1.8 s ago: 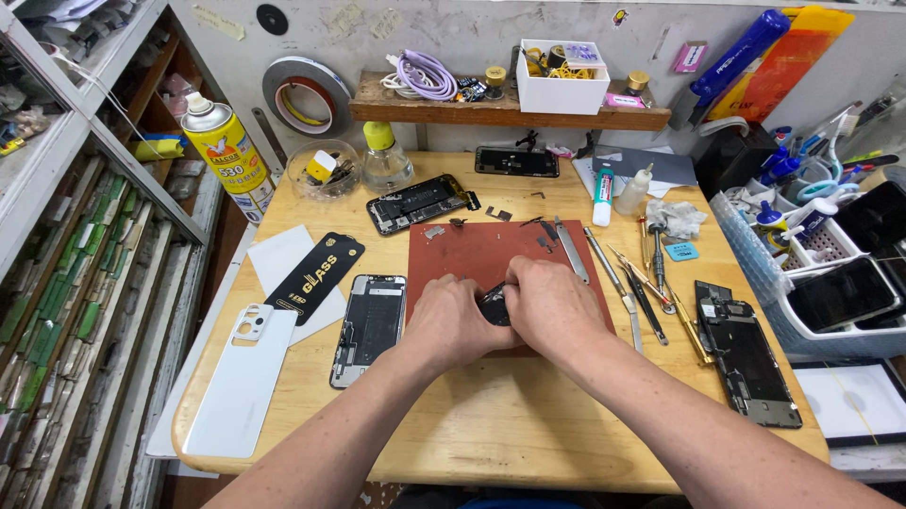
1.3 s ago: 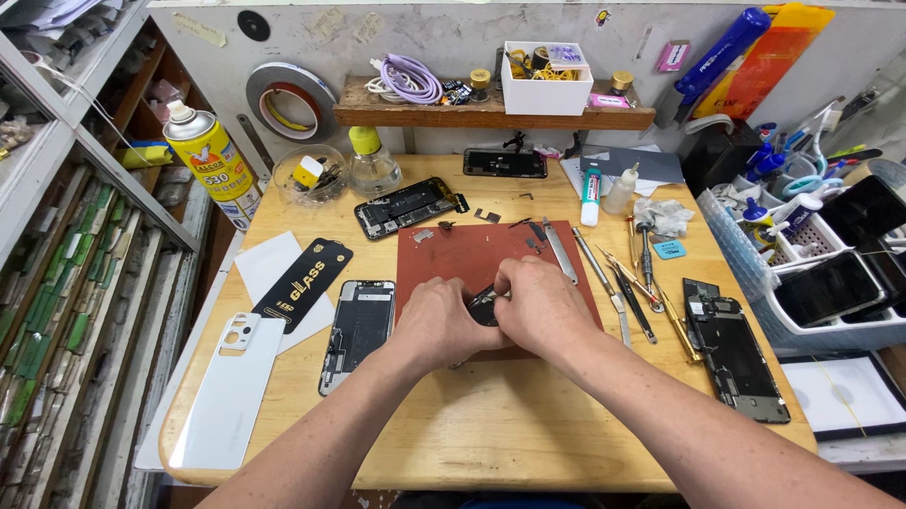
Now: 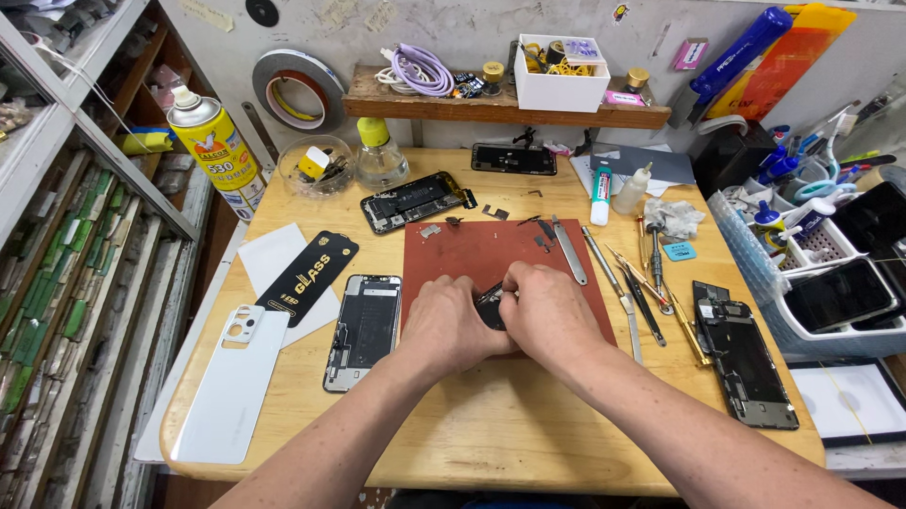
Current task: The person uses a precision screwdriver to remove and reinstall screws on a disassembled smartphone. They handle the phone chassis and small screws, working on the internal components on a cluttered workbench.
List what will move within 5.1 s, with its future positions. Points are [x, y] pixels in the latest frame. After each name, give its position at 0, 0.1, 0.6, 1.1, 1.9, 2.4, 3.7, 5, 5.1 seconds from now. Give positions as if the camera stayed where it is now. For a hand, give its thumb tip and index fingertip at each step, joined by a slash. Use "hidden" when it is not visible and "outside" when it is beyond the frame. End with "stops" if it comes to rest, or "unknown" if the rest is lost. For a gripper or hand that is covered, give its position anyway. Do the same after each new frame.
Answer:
opened smartphone chassis: [487, 307] [488, 304] [482, 300] [473, 275] [470, 276] [474, 274] [491, 290] [487, 306] [487, 306]
gold precision screwdriver: [505, 294] [505, 298] [501, 291] hidden hidden hidden [543, 247] [485, 233] [484, 232]
left hand: [526, 351]/[468, 310] [527, 351]/[468, 308] [511, 337]/[464, 304] [498, 305]/[458, 294] [500, 309]/[456, 279] [496, 313]/[457, 277] [510, 336]/[467, 267] [450, 219]/[459, 219] [447, 217]/[460, 218]
right hand: [511, 299]/[512, 293] [517, 309]/[515, 295] [511, 302]/[507, 289] [498, 263]/[494, 260] [493, 264]/[493, 261] [498, 273]/[498, 266] [543, 250]/[544, 249] [491, 231]/[489, 235] [493, 232]/[489, 234]

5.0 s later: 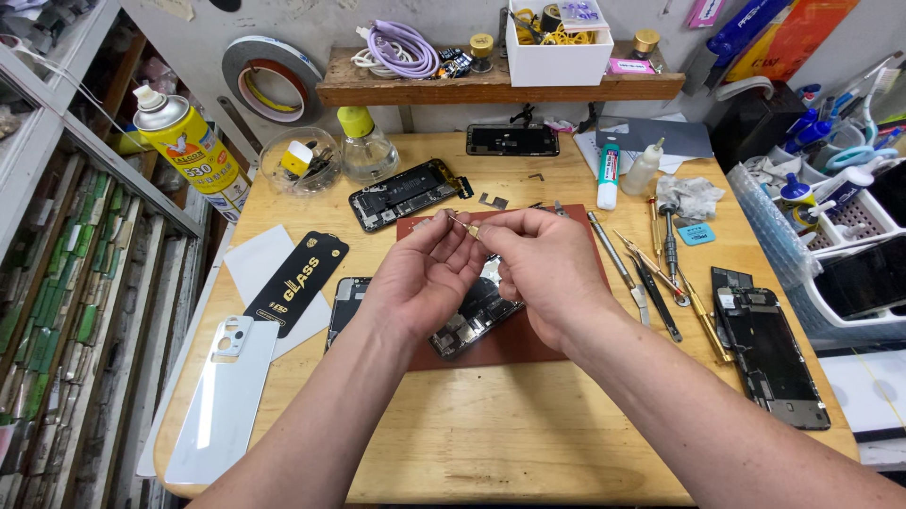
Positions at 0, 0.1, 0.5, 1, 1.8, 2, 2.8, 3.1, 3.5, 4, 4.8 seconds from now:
opened smartphone chassis: [478, 308] [478, 308] [478, 308] [478, 308] [478, 308] [478, 308] [488, 294] [487, 292] [487, 293] [469, 284] [476, 279]
gold precision screwdriver: [476, 232] [475, 230] [475, 232] [479, 234] [483, 236] [486, 233] [526, 235] [521, 235] [515, 242] [506, 236] [495, 262]
left hand: [440, 215]/[451, 215] [437, 213]/[452, 213] [439, 212]/[456, 211] [444, 215]/[459, 214] [450, 215]/[462, 217] [444, 214]/[459, 217] [500, 339]/[463, 285] [487, 319]/[457, 289] [495, 338]/[457, 292] [489, 289]/[465, 298] [496, 308]/[461, 310]
right hand: [482, 230]/[481, 233] [484, 230]/[481, 232] [483, 229]/[481, 233] [485, 229]/[484, 232] [490, 236]/[488, 240] [493, 232]/[491, 238] [527, 242]/[527, 236] [527, 243]/[529, 238] [520, 247]/[522, 242] [517, 239]/[517, 229] [511, 266]/[508, 261]

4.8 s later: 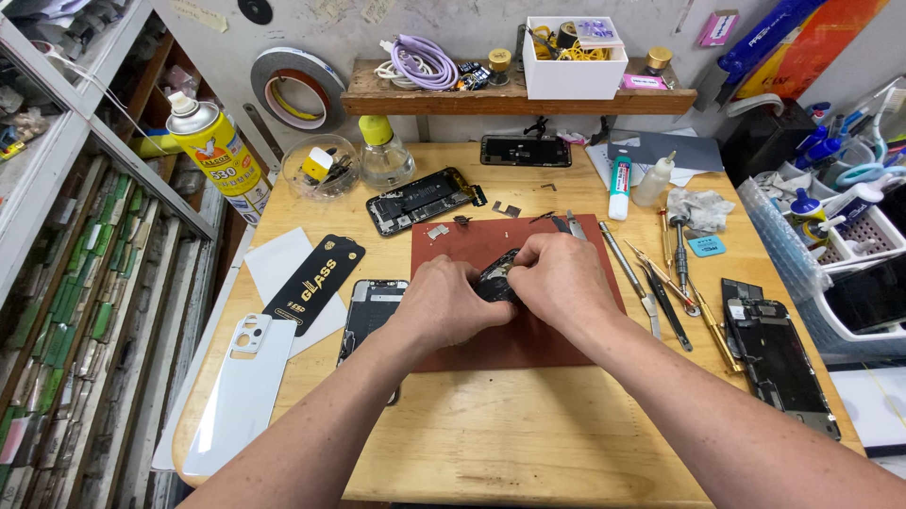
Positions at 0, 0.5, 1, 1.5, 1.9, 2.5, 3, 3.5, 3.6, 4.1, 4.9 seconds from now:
left hand: [507, 312]/[473, 313] [506, 313]/[472, 313] [505, 313]/[471, 311] [505, 311]/[470, 306] [506, 314]/[473, 313] [506, 310]/[474, 312] [506, 311]/[471, 309] [507, 312]/[475, 310] [507, 314]/[475, 311] [508, 315]/[473, 311] [512, 330]/[470, 290]
right hand: [523, 273]/[519, 268] [523, 274]/[520, 268] [518, 268]/[519, 267] [514, 274]/[519, 265] [520, 271]/[522, 257] [520, 274]/[519, 257] [516, 273]/[515, 255] [516, 270]/[518, 253] [515, 267]/[515, 256] [518, 275]/[515, 254] [545, 257]/[548, 253]

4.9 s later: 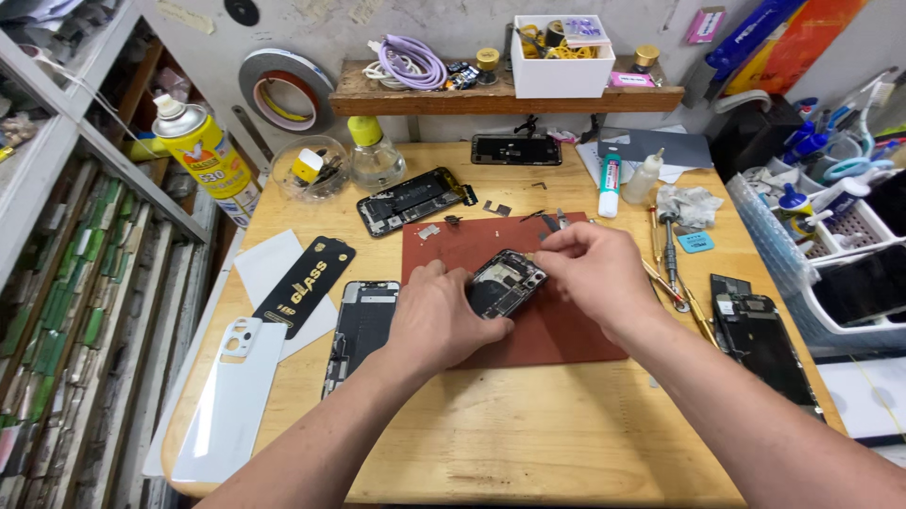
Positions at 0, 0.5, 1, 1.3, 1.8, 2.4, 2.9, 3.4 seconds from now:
gold precision screwdriver: hidden [591, 275] [602, 223] [606, 217] [583, 213] [506, 223] stops
left hand: [507, 329]/[465, 290] [510, 344]/[472, 286] [486, 233]/[489, 229] [494, 240]/[488, 234] [491, 237]/[488, 239] [480, 246]/[479, 232] [487, 241]/[482, 232] [491, 238]/[478, 233]
right hand: [539, 256]/[542, 253] [585, 257]/[569, 266] [599, 237]/[590, 212] [600, 208]/[578, 219] [572, 208]/[560, 217] [499, 233]/[490, 221] [509, 236]/[501, 227] [510, 238]/[498, 226]

